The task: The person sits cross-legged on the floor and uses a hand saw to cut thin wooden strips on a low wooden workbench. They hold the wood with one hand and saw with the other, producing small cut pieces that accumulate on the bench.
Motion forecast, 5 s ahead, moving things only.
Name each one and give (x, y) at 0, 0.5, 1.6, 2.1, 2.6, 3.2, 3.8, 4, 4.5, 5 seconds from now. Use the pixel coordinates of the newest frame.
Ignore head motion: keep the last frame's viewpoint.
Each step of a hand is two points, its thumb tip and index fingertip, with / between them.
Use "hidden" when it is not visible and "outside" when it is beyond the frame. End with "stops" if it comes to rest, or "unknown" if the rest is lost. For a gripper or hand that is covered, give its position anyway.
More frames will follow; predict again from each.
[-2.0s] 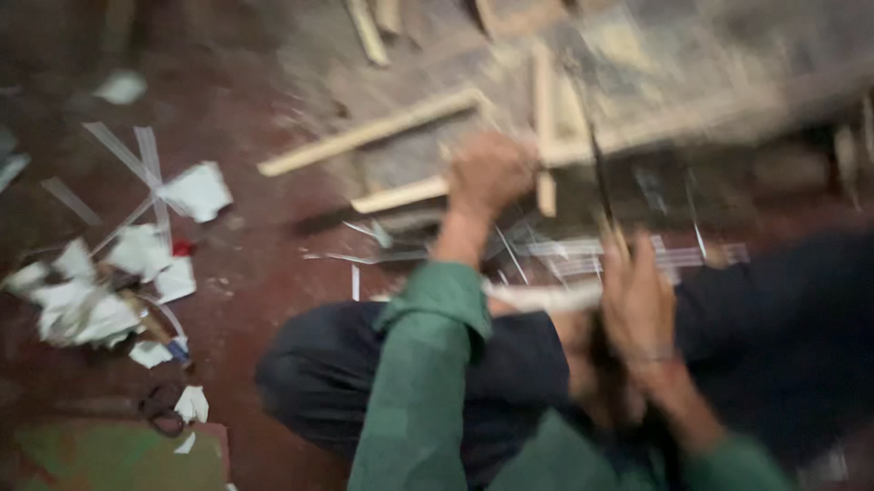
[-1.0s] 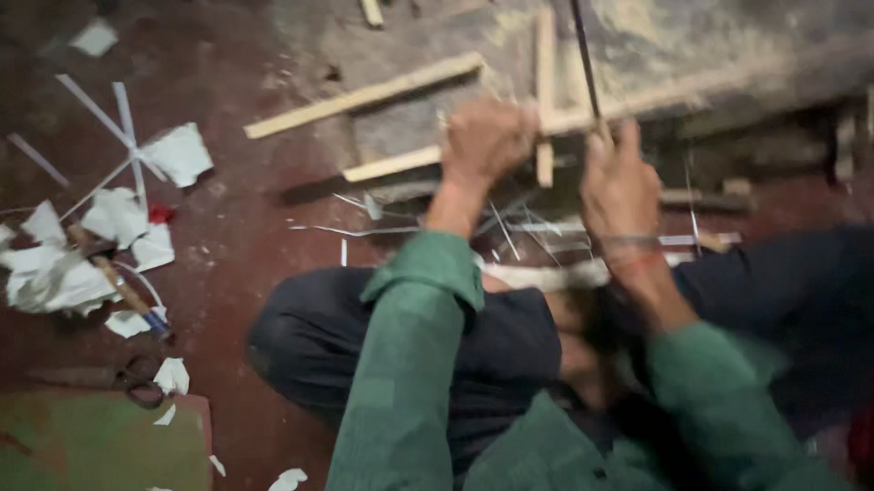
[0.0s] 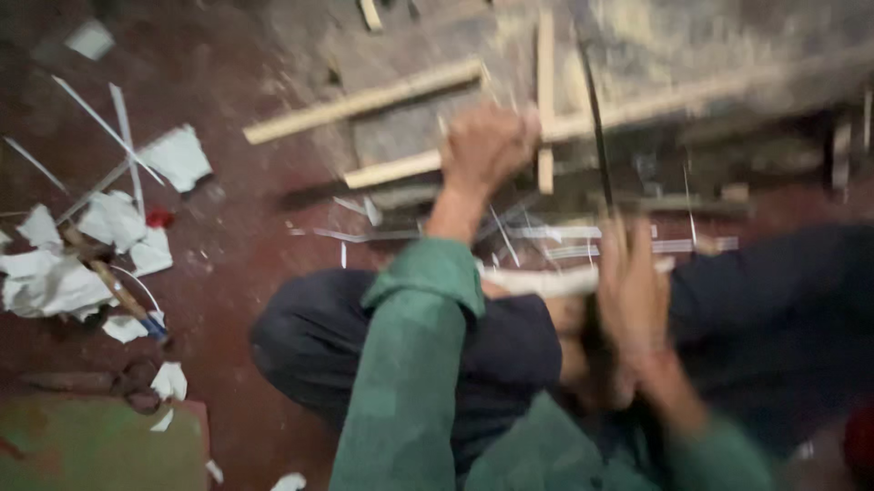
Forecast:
hand saw with wooden handle: (604, 164) (583, 99) (583, 104) (603, 177) (588, 147) (591, 144) (592, 169) (592, 117) (585, 107) (594, 122)
long wooden strip with pointed end: (628, 112) (618, 100) (620, 111) (631, 119) (622, 100) (625, 111) (621, 98) (616, 100) (616, 131) (614, 125)
left hand: (535, 109)/(505, 128) (532, 119)/(508, 144) (525, 123)/(499, 152) (522, 111)/(504, 120) (522, 113)/(495, 132) (523, 107)/(498, 129) (514, 99)/(497, 109) (535, 118)/(512, 146) (531, 136)/(505, 153) (513, 117)/(496, 129)
right hand: (596, 209)/(607, 168) (602, 197)/(610, 187) (596, 171)/(616, 157) (603, 218)/(627, 172) (588, 200)/(601, 165) (590, 189)/(614, 160) (587, 214)/(613, 170) (587, 184)/(617, 166) (588, 180)/(603, 171) (582, 192)/(599, 171)

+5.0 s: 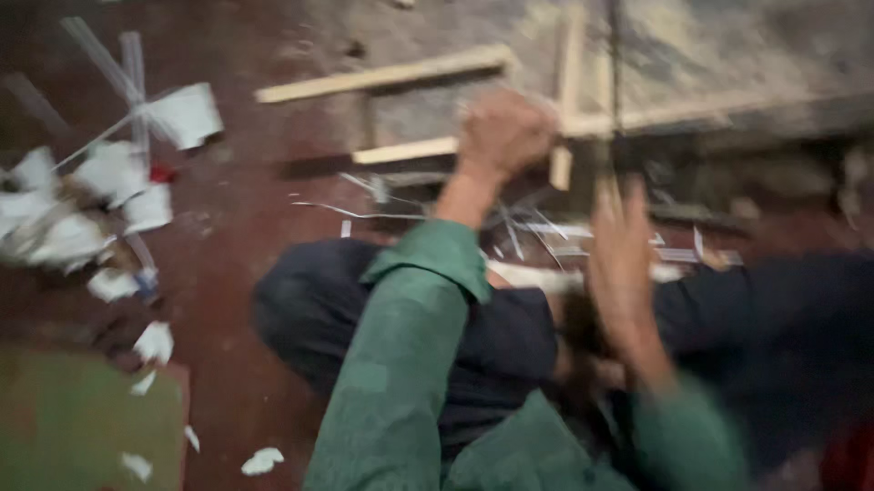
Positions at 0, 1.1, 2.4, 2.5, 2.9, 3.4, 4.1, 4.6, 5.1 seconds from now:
hand saw with wooden handle: (616, 116) (614, 161) (605, 85) (614, 149) (598, 78) (611, 96) (726, 148) (712, 187) (803, 107)
long wooden strip with pointed end: (635, 120) (645, 97) (648, 94) (648, 124) (629, 95) (638, 112) (828, 111) stops
medium wooden strip: (382, 76) (382, 76) (382, 76) (382, 76) (382, 76) (382, 76) (382, 76) (382, 76) (394, 109)
pale sawn wooden strip piece: hidden hidden hidden hidden hidden hidden (479, 133) (486, 116) outside
left hand: (531, 105)/(512, 117) (537, 89)/(510, 105) (546, 103)/(523, 114) (536, 98)/(514, 103) (539, 105)/(516, 120) (533, 115)/(513, 124) (552, 103)/(521, 113) outside/(503, 44) (429, 88)/(401, 30)
right hand: (598, 188)/(616, 167) (602, 207)/(629, 175) (605, 167)/(642, 134) (609, 201)/(643, 161) (603, 173)/(624, 152) (604, 155)/(623, 142) (696, 248)/(700, 242) (701, 264)/(711, 252) (747, 212)/(795, 196)

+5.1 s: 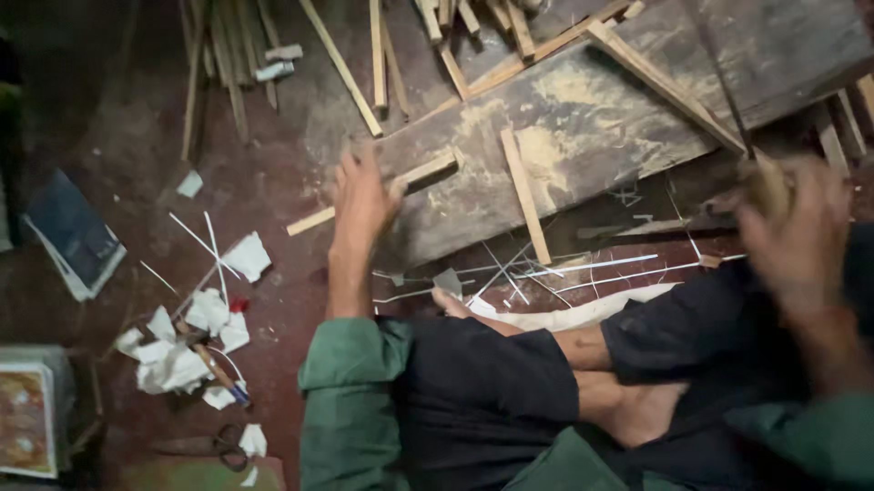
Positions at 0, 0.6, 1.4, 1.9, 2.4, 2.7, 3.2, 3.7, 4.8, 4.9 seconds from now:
hand saw with wooden handle: (735, 116) (554, 126) (640, 102) (630, 81) (627, 82) (626, 115) (629, 106) (615, 106) (627, 129) (626, 127)
long wooden strip with pointed end: (690, 105) (578, 153) (554, 127) (555, 135) (546, 126) (551, 125) (543, 135) (527, 141) (559, 137) (559, 136)
medium wooden strip: (374, 195) (344, 125) (543, 178) (528, 172) (525, 164) (517, 164) (524, 161) (521, 168) stops
left hand: (405, 177)/(378, 145) (360, 109)/(354, 100) (555, 186)/(563, 155) (531, 191)/(541, 156) (527, 182)/(538, 143) (521, 174)/(527, 138) (505, 174)/(486, 148) (426, 196)/(406, 191) (412, 200)/(407, 195) (412, 199)/(406, 194)
right hand: (730, 219)/(767, 194) (642, 154)/(629, 113) (657, 156)/(678, 118) (670, 113)/(662, 68) (654, 121)/(657, 75) (664, 153)/(654, 111) (647, 140)/(642, 94) (645, 149)/(634, 105) (659, 159)/(645, 124) (661, 155)/(651, 122)

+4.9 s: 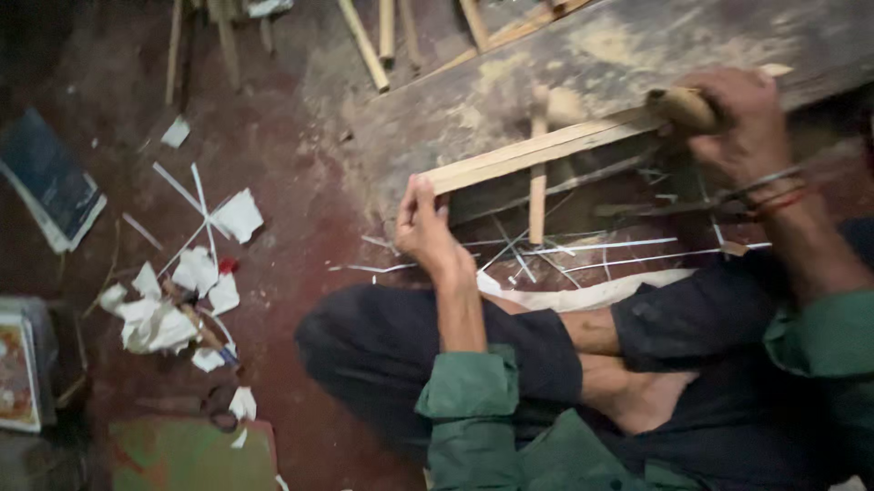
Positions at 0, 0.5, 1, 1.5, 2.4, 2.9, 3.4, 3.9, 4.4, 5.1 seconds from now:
hand saw with wooden handle: (666, 102) (673, 99) (662, 95) (670, 99) (666, 98) (673, 99) (782, 84) (669, 73) stops
long wooden strip with pointed end: (601, 125) (612, 120) (605, 119) (607, 125) (602, 124) (614, 122) (624, 127) (605, 124) stops
left hand: (424, 184)/(416, 176) (480, 174)/(442, 163) (485, 176)/(496, 144) (490, 184)/(502, 154) (576, 164)/(576, 128) (596, 154)/(609, 116) (603, 146)/(611, 113) (606, 145)/(619, 108) (611, 146)/(620, 108) (603, 148)/(619, 106)
right hand: (703, 135)/(698, 98) (683, 131)/(679, 92) (695, 141)/(687, 94) (689, 123)/(687, 83) (676, 132)/(675, 86) (676, 130)/(678, 83) (728, 110)/(756, 77) (690, 151)/(694, 144) (690, 144)/(694, 140) (676, 155)/(682, 154)

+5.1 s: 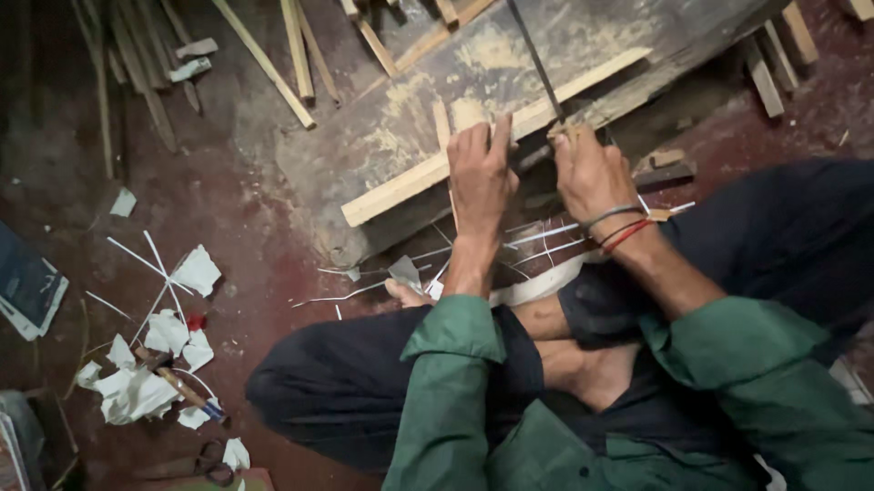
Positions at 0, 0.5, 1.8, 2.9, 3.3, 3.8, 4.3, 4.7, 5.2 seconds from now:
hand saw with wooden handle: (544, 79) (567, 136) (714, 134) (530, 82) (550, 82) (558, 70) (625, 55) (578, 97) (530, 78)
long wooden strip with pointed end: (503, 130) (496, 133) (468, 155) (461, 131) (467, 146) (470, 149) (476, 142) (481, 159) (465, 170)
medium wooden strip: (451, 170) (448, 170) (413, 201) (416, 177) (324, 173) (331, 179) stops
short wooden stick: (442, 130) (442, 130) (442, 130) (442, 130) (442, 130) (442, 130) (426, 124) (427, 132) (448, 157)
left hand: (502, 150)/(504, 112) (501, 158)/(506, 116) (464, 190)/(459, 154) (425, 181)/(430, 145) (339, 152)/(338, 138) (475, 159)/(454, 127) (485, 148)/(471, 132) (483, 169)/(473, 156) (442, 144)/(434, 152)
right hand: (561, 146)/(570, 145) (594, 202)/(603, 202) (642, 246)/(650, 231) (528, 122)/(534, 88) (527, 102)/(538, 78) (559, 105)/(582, 86) (594, 104)/(626, 88) (566, 106)/(574, 72) (548, 130)/(562, 102)

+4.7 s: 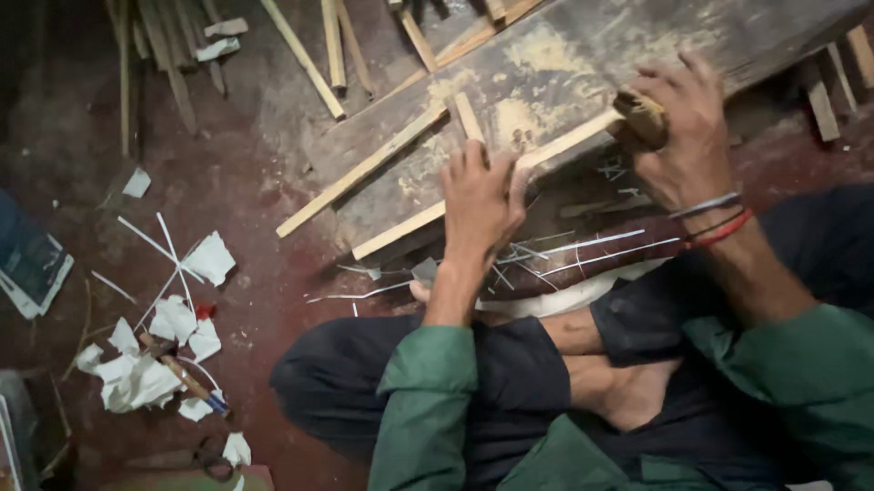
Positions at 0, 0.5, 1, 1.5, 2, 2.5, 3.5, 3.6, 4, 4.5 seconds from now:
hand saw with wooden handle: (634, 109) (588, 85) (550, 110) (533, 126) (532, 114) (531, 115) (530, 112) (536, 119) (549, 136) (530, 117)
long wooden strip with pointed end: (526, 162) (507, 172) (507, 172) (505, 175) (506, 172) (508, 171) (506, 166) (506, 167) (510, 167) (507, 157)
short wooden stick: (472, 130) (488, 157) (486, 152) (486, 152) (485, 150) (493, 148) (490, 143) (492, 142) (497, 146) (488, 135)
left hand: (529, 174)/(518, 159) (484, 143)/(472, 150) (483, 154)/(479, 167) (497, 147)/(477, 142) (525, 175)/(509, 131) (517, 177)/(509, 151) (523, 172)/(518, 125) (524, 171)/(514, 136) (516, 175)/(517, 138) (525, 171)/(520, 140)
right hand: (620, 117)/(634, 83) (600, 140)/(620, 113) (595, 189)/(593, 167) (570, 186)/(570, 158) (573, 189)/(563, 156) (570, 179)/(558, 150) (568, 176)/(565, 162) (571, 176)/(569, 166) (579, 165)/(579, 168) (565, 176)/(562, 177)

